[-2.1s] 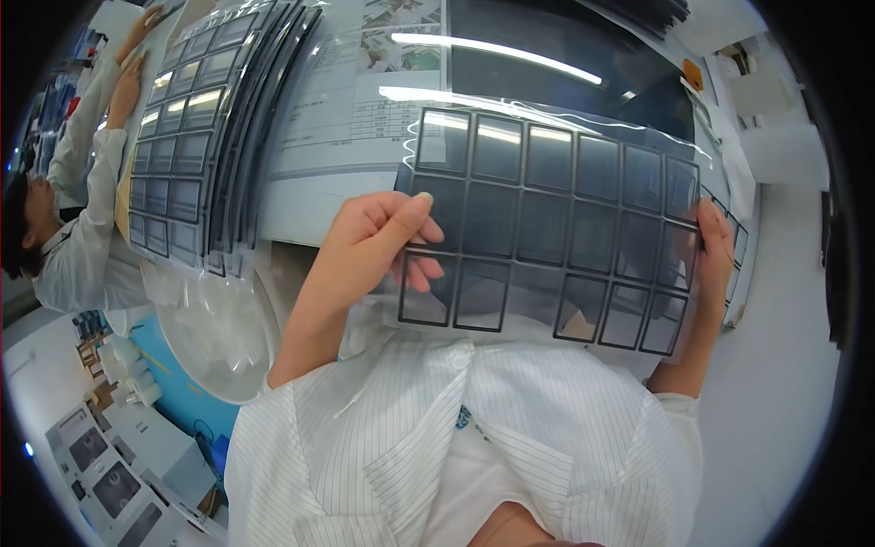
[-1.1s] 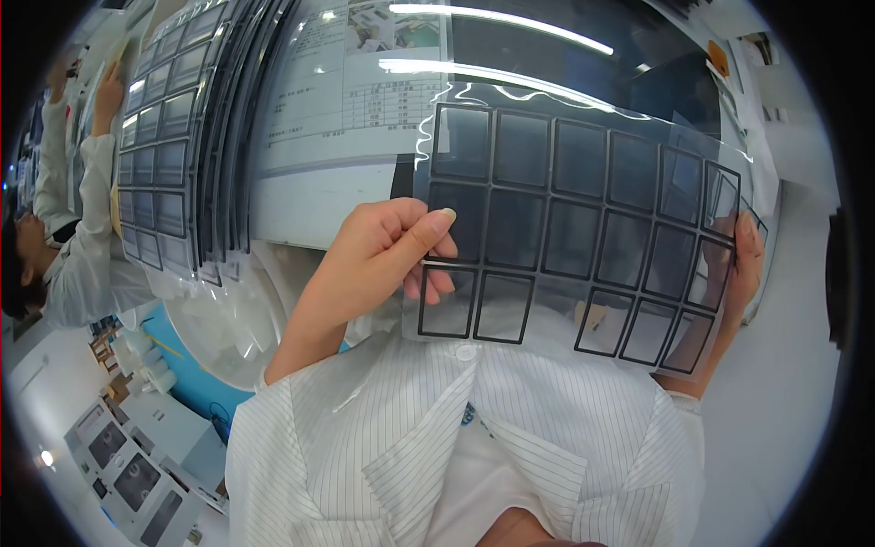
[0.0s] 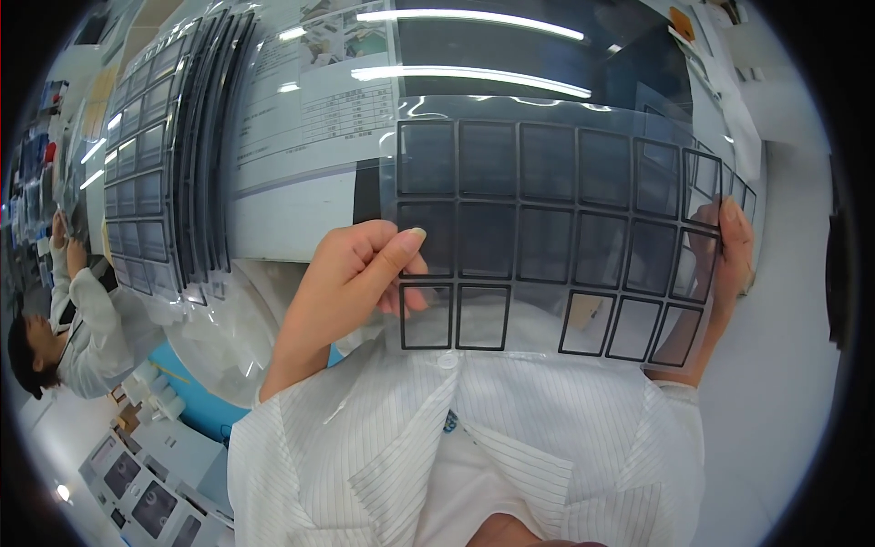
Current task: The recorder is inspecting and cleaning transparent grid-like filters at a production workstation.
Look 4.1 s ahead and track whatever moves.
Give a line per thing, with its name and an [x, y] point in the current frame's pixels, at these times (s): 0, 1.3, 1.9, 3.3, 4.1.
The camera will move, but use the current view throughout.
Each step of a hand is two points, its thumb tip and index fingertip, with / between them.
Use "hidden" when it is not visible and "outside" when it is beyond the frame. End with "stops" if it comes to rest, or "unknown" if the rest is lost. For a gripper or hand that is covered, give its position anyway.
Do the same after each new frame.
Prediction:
clear sheet of black-framed filters with one gap: [563, 243] [511, 241] [496, 238] [527, 195] [541, 199]
left hand: [416, 237]/[415, 274] [333, 234]/[345, 273] [315, 239]/[326, 278] [321, 186]/[336, 236] [364, 189]/[368, 237]
right hand: [731, 201]/[718, 233] [682, 185]/[667, 226] [670, 175]/[653, 221] [687, 132]/[683, 182] [705, 138]/[695, 178]

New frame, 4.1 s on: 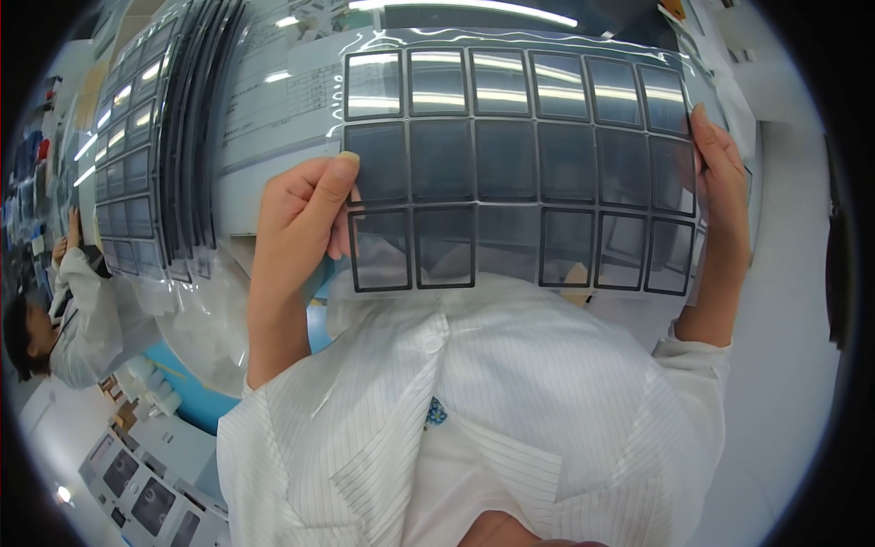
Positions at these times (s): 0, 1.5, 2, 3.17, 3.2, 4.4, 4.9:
clear sheet of black-framed filters with one gap: [530, 163] [517, 150] [518, 152] [527, 141] [527, 141] [529, 155] [512, 148]
left hand: [348, 155]/[353, 206] [381, 166]/[351, 201] [386, 177]/[359, 133] [309, 149]/[324, 146] [311, 148]/[327, 147] [373, 227]/[347, 245] [356, 232]/[369, 255]
right hand: [697, 107]/[689, 147] [687, 96]/[691, 145] [680, 97]/[687, 147] [693, 108]/[663, 113] [692, 108]/[663, 113] [660, 107]/[651, 128] [732, 66]/[735, 64]

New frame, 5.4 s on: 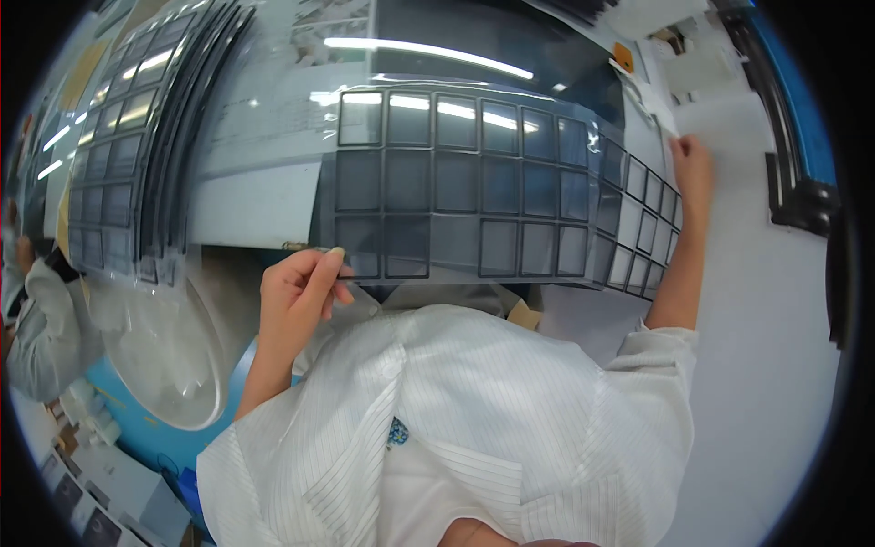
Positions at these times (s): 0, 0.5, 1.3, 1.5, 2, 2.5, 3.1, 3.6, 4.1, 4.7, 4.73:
clear sheet of black-framed filters with one gap: [474, 185] [457, 194] [444, 181] [442, 182] [440, 186] [442, 181] [461, 190] [462, 185] [457, 186] [453, 194] [456, 193]
white wiping cloth: [670, 130] [414, 201] [341, 206] [349, 218] [346, 207] [352, 258] [382, 312] [366, 272] [358, 276] [419, 314] [423, 313]
left hand: [334, 253]/[346, 272] [349, 251]/[368, 265] [365, 249]/[388, 266] [364, 250]/[384, 266] [342, 248]/[376, 273] [314, 243]/[365, 275] [315, 242]/[370, 281] [340, 245]/[366, 272] [339, 243]/[366, 271] [338, 249]/[362, 280] [347, 251]/[365, 281]
right hand: [670, 141]/[679, 152] [453, 176]/[437, 164] [365, 192]/[356, 188] [391, 198]/[380, 194] [375, 187]/[359, 185] [371, 247]/[360, 247] [402, 307]/[385, 311] [376, 273]/[363, 263] [374, 268]/[362, 264] [469, 306]/[456, 291] [470, 305]/[459, 289]

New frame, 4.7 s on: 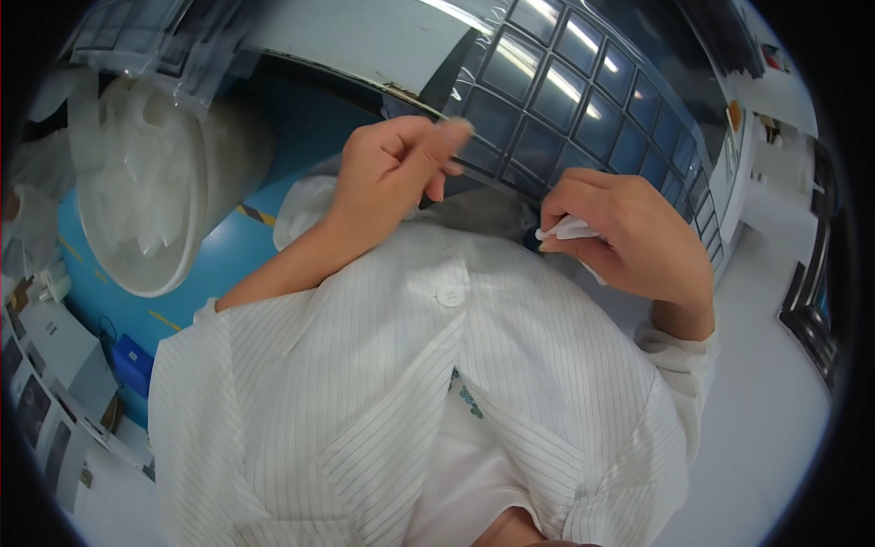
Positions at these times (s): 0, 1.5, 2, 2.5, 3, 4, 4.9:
white wiping cloth: [569, 230] [503, 181] [483, 265] [593, 298] [608, 244] [547, 253] [769, 232]
left hand: [453, 127]/[447, 171] [450, 140]/[469, 174] [448, 135]/[464, 176] [439, 122]/[443, 162] [461, 111]/[450, 153] [455, 106]/[439, 154] [506, 36]/[485, 65]
right hand: [557, 244]/[558, 223] [483, 159]/[494, 147] [473, 246]/[475, 238] [573, 303]/[580, 289] [593, 255]/[609, 244] [554, 264]/[566, 262] [778, 230]/[795, 229]

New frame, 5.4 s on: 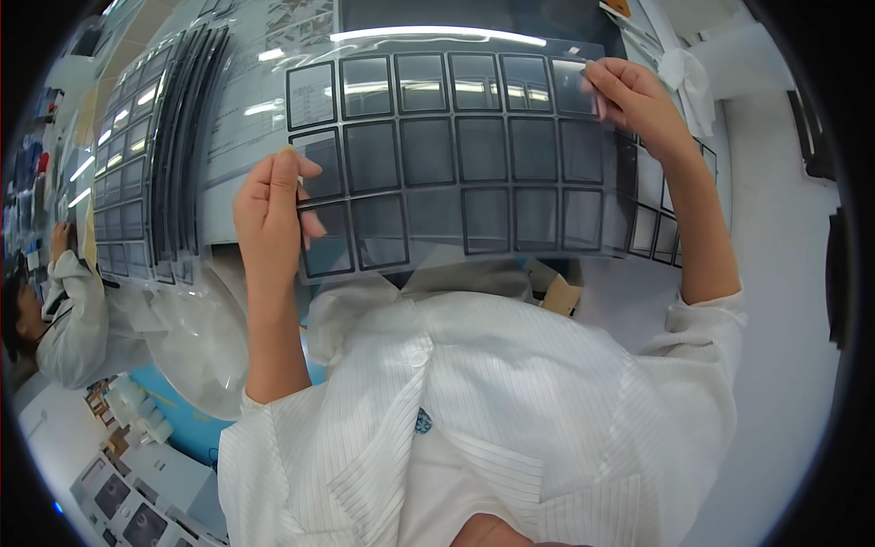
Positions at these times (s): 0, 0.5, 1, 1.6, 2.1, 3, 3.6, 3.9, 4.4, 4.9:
clear sheet of black-framed filters with one gap: [451, 150] [402, 174] [416, 174] [398, 179] [419, 184] [445, 138] [436, 139] [435, 138] [454, 144] [633, 153]
left hand: [282, 155]/[309, 173] [230, 177]/[259, 198] [238, 173]/[271, 201] [218, 181]/[244, 205] [236, 176]/[268, 202] [291, 117]/[317, 140] [280, 120]/[304, 142] [272, 120]/[295, 139] [284, 123]/[306, 145] [557, 114]/[532, 143]
right hand: [588, 67]/[583, 91] [547, 76]/[548, 104] [561, 74]/[565, 105] [553, 82]/[553, 113] [577, 88]/[575, 117] [600, 65]/[595, 88] [584, 68]/[583, 92] [579, 66]/[580, 95] [630, 78]/[623, 106] [716, 118]/[708, 135]

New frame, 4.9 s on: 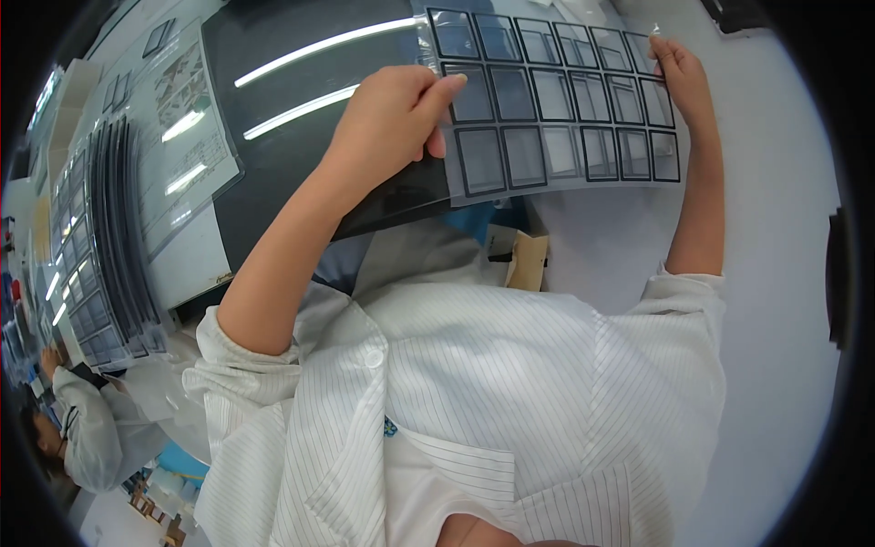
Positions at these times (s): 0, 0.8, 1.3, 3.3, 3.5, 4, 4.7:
clear sheet of black-framed filters with one gap: [563, 98] [550, 95] [552, 98] [555, 103] [568, 102] [559, 109] [335, 209]
clear sheet of black-framed filters: [581, 116] [581, 116] [581, 116] [563, 110] [573, 108] [562, 116] [332, 213]
left hand: [457, 84]/[440, 123] [451, 95]/[411, 113] [449, 97]/[408, 115] [451, 129]/[407, 69] [454, 123]/[403, 51] [474, 122]/[467, 119] [240, 278]/[245, 277]
right hand: [652, 38]/[649, 58] [626, 44]/[624, 63] [626, 44]/[624, 63] [648, 86]/[643, 98] [681, 95]/[668, 100] [659, 90]/[651, 106] outside/[498, 0]

